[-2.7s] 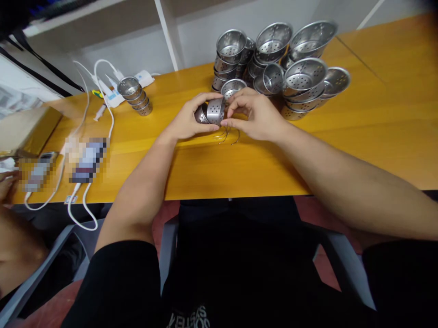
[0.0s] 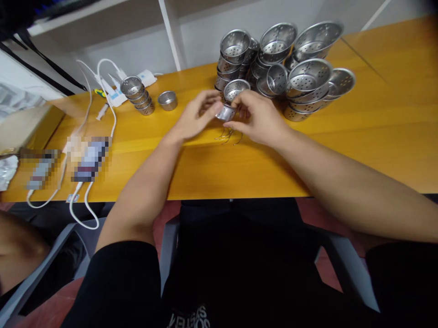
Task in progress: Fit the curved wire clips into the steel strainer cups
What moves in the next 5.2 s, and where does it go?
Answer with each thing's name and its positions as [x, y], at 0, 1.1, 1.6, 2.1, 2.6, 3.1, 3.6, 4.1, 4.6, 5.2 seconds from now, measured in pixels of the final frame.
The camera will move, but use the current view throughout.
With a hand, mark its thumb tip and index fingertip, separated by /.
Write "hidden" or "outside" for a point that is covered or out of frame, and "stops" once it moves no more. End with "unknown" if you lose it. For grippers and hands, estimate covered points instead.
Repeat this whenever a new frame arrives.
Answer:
small steel strainer cup: [168, 100] [168, 100] [168, 100] [174, 102] [180, 104] [174, 106] stops
small steel strainer cup: [224, 112] [220, 111] [218, 110] [183, 96] [166, 90] [174, 96] stops
small steel strainer cup: [236, 90] [236, 90] [236, 90] [236, 90] [236, 90] [236, 90] [236, 90] [238, 97] [225, 90] [216, 112]
small steel strainer cup: hidden hidden hidden hidden hidden [234, 107] [234, 107] [232, 112] [214, 106] [203, 114]
left hand: [223, 106]/[218, 96] [225, 133]/[226, 101] [225, 131]/[222, 101] unknown
right hand: [219, 129]/[226, 113] [219, 127]/[223, 121] [223, 119]/[226, 115] [219, 130]/[224, 124] [220, 130]/[223, 126] [223, 138]/[227, 134] [225, 123]/[224, 103] [228, 113]/[230, 114] [219, 113]/[218, 112] [219, 133]/[219, 124]

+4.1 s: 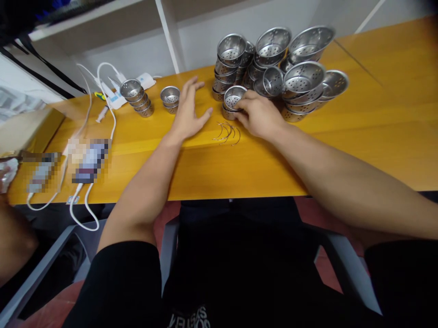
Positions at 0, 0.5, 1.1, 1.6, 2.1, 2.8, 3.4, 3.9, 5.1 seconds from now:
small steel strainer cup: [235, 98] [221, 93] [213, 113] [213, 115] [213, 106] [213, 90] [167, 86] [168, 91] [169, 92]
small steel strainer cup: [230, 113] [212, 108] [201, 115] [200, 116] [207, 114] [218, 112] [225, 110] [225, 113] [224, 113]
left hand: [217, 113]/[206, 88] [234, 112]/[223, 86] [222, 119]/[215, 106] [221, 123]/[213, 109] unknown
right hand: [226, 114]/[228, 115] [217, 115]/[215, 114] [217, 134]/[217, 125] [214, 131]/[218, 124] [219, 135]/[225, 130] [215, 130]/[225, 115] [217, 128]/[233, 116] [216, 130]/[232, 117] [216, 132]/[230, 119]

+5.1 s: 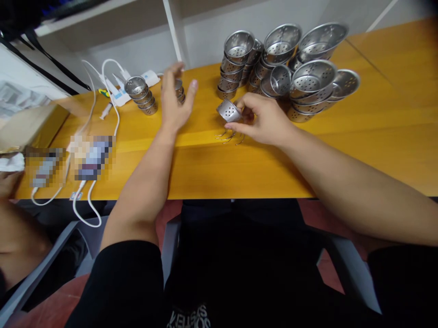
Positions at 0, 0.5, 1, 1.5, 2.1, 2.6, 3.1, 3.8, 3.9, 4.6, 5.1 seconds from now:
small steel strainer cup: [229, 112] [224, 107] [223, 106] [224, 108] [222, 113] [195, 75] [166, 78] stops
left hand: [199, 81]/[187, 68] [233, 120]/[224, 98] [230, 126]/[226, 94] [224, 131]/[228, 96] [226, 132]/[223, 102] [206, 93]/[183, 62] [169, 84]/[151, 69] [201, 102]/[199, 94] [204, 113]/[199, 96] [224, 111]/[221, 94] [220, 112]/[217, 98]
right hand: [221, 131]/[235, 118] [223, 136]/[220, 117] [229, 117]/[236, 115] [230, 113]/[238, 116] [227, 113]/[233, 113] [224, 128]/[233, 126] [223, 134]/[232, 131] [223, 136]/[233, 133] [224, 137]/[234, 133] [262, 92]/[267, 63] [269, 94]/[271, 88]

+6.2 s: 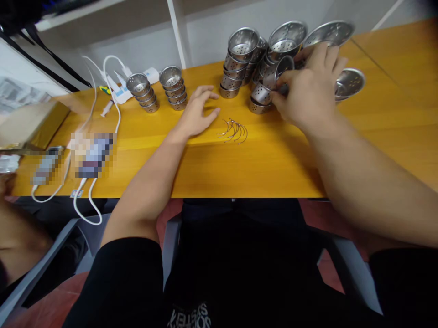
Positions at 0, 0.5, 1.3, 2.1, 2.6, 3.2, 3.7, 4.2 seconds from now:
small steel strainer cup: [281, 73] [276, 70] [238, 86] [223, 108] [225, 113] [224, 109] [209, 92] [223, 87]
small steel strainer cup: [262, 93] [258, 91] [229, 106] [212, 113] [212, 113] [210, 111] [205, 109] [226, 109]
small steel strainer cup: [259, 106] [257, 105] hidden [245, 94] stops
left hand: [218, 112]/[218, 99] [220, 113]/[218, 100] [232, 118]/[229, 84] [228, 117]/[228, 102] [229, 130]/[230, 106] [227, 127]/[228, 101] [203, 77]/[206, 95] [220, 74]/[224, 85]
right hand: [262, 92]/[270, 89] [259, 91]/[263, 87] [238, 108]/[228, 104] [228, 118]/[222, 113] [229, 125]/[224, 123] [227, 126]/[235, 120] [227, 133]/[234, 125] [221, 129]/[221, 109]

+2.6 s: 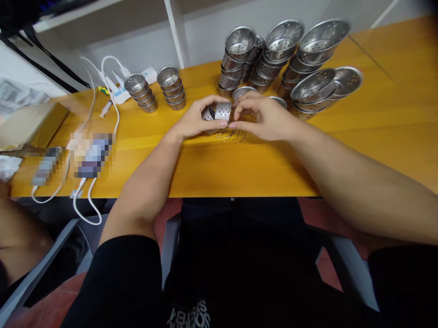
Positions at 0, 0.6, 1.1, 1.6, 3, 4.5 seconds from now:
small steel strainer cup: [222, 113] [222, 109] [207, 92] [221, 87] [132, 79] [132, 77]
small steel strainer cup: [208, 114] [207, 111] [202, 109] [222, 110] [228, 107] [224, 108]
left hand: [227, 130]/[228, 105] [225, 126]/[226, 101] [200, 78]/[205, 95] [217, 74]/[221, 85] [143, 79]/[117, 73] [227, 131]/[231, 96]
right hand: [227, 125]/[222, 123] [225, 126]/[233, 120] [225, 133]/[232, 124] [219, 128]/[219, 109] [226, 121]/[230, 114] [228, 132]/[233, 127]

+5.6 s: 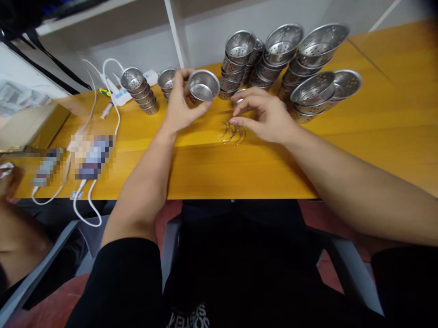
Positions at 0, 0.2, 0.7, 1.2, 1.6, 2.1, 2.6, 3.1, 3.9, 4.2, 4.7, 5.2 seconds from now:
small steel strainer cup: [203, 87] [176, 68] [167, 74] [165, 74] [154, 77] stops
small steel strainer cup: [241, 97] [241, 97] [241, 97] [241, 97] [241, 97] [241, 97] [241, 97] [243, 102] [223, 109] [225, 112] stops
left hand: [217, 102]/[200, 70] [185, 80]/[159, 50] [169, 89]/[152, 64] [177, 73]/[149, 62] [198, 86]/[200, 71] [204, 113]/[193, 95] [201, 115]/[196, 103] [207, 119]/[207, 105] [228, 130]/[229, 92] [232, 134]/[234, 97] [233, 127]/[238, 99] [235, 128]/[239, 103]
right hand: [228, 126]/[233, 118] [224, 128]/[229, 122] [224, 131]/[227, 128] [223, 132]/[227, 128] [223, 133]/[228, 129] [225, 146]/[230, 139] [247, 111]/[242, 108] [244, 114]/[248, 108] [226, 128]/[218, 115] [227, 126]/[229, 129] [229, 120]/[232, 122] [225, 125]/[233, 128]

